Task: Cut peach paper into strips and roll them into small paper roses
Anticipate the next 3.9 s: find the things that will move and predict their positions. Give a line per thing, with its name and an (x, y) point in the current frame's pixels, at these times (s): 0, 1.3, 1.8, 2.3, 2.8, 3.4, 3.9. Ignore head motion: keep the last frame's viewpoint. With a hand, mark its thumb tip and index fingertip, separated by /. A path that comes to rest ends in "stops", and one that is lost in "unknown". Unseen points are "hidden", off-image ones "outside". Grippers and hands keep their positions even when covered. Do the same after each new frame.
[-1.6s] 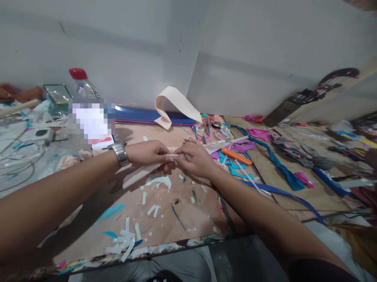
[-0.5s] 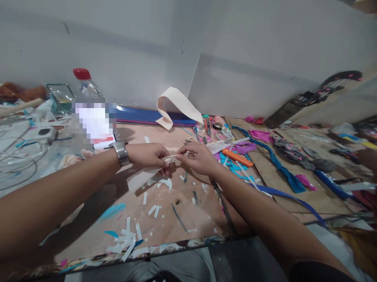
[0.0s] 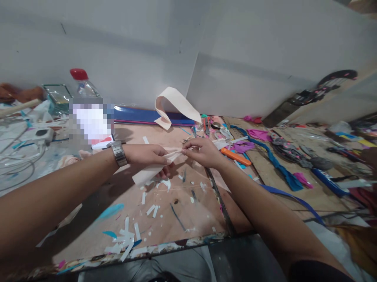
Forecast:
peach paper strip: (177, 154) (177, 124) (178, 128) (175, 150) (176, 152) (173, 159) (177, 156)
left hand: (174, 170)/(172, 172) (159, 119)/(152, 120) (161, 122)/(157, 124) (172, 153)/(168, 152) (168, 168)/(167, 170) (180, 169)/(176, 174) (169, 174)/(171, 175)
right hand: (182, 151)/(182, 152) (199, 130)/(199, 134) (197, 132)/(197, 136) (180, 150)/(180, 152) (183, 149)/(183, 150) (175, 158)/(177, 160) (182, 152)/(183, 154)

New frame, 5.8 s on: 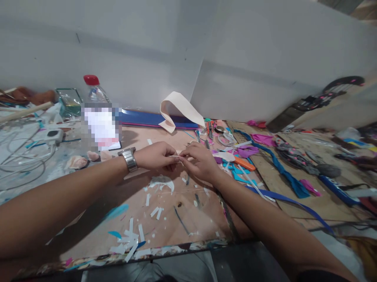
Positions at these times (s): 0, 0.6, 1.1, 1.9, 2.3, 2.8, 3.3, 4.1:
left hand: (185, 161)/(175, 169) (185, 159)/(180, 167) (183, 160)/(179, 165) (182, 161)/(172, 167) (181, 158)/(173, 168) (184, 162)/(175, 172) (187, 166)/(178, 178) (185, 163)/(176, 172)

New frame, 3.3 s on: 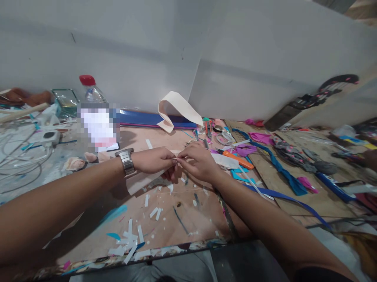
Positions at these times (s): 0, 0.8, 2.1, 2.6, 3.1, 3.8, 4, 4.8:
left hand: (186, 166)/(177, 178) (183, 163)/(175, 172) (180, 161)/(174, 166) (182, 162)/(175, 167) (178, 164)/(170, 172) (181, 166)/(174, 173) (175, 170)/(175, 172) (176, 165)/(173, 172)

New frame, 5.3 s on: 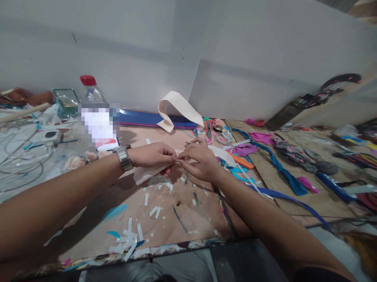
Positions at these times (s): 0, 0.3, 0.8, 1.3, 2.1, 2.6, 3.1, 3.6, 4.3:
left hand: (183, 161)/(172, 169) (178, 162)/(171, 169) (178, 159)/(173, 163) (175, 158)/(172, 163) (178, 164)/(169, 172) (181, 171)/(175, 177) (183, 163)/(176, 169) (182, 162)/(177, 167) (176, 167)/(174, 170)

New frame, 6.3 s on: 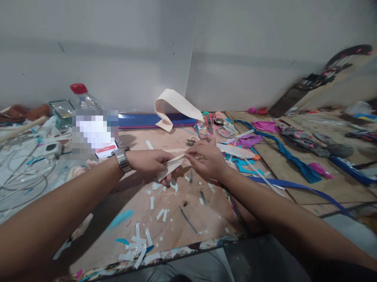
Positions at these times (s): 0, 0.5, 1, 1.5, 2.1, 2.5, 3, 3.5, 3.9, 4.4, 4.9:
left hand: (163, 176)/(178, 175) (177, 176)/(181, 176) (186, 165)/(179, 173) (182, 167)/(178, 172) (169, 162)/(161, 157) (156, 144)/(140, 137) (169, 148)/(156, 150) (180, 168)/(177, 179) (185, 169)/(176, 179) (184, 162)/(175, 173) (182, 162)/(175, 173)
right hand: (186, 156)/(186, 156) (183, 160)/(183, 161) (182, 162)/(180, 164) (181, 163)/(181, 163) (182, 161)/(182, 162) (182, 161)/(182, 162) (182, 161)/(182, 162) (181, 162)/(180, 163) (182, 163)/(180, 165) (182, 162)/(181, 163) (182, 161)/(182, 162)

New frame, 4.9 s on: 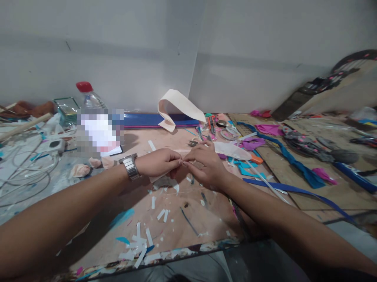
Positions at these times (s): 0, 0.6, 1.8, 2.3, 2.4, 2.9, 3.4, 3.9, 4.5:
left hand: (185, 163)/(177, 174) (184, 164)/(181, 167) (185, 163)/(179, 169) (186, 164)/(179, 172) (187, 164)/(179, 173) (186, 168)/(181, 177) (187, 162)/(180, 171) (187, 164)/(178, 171) (183, 161)/(179, 165)

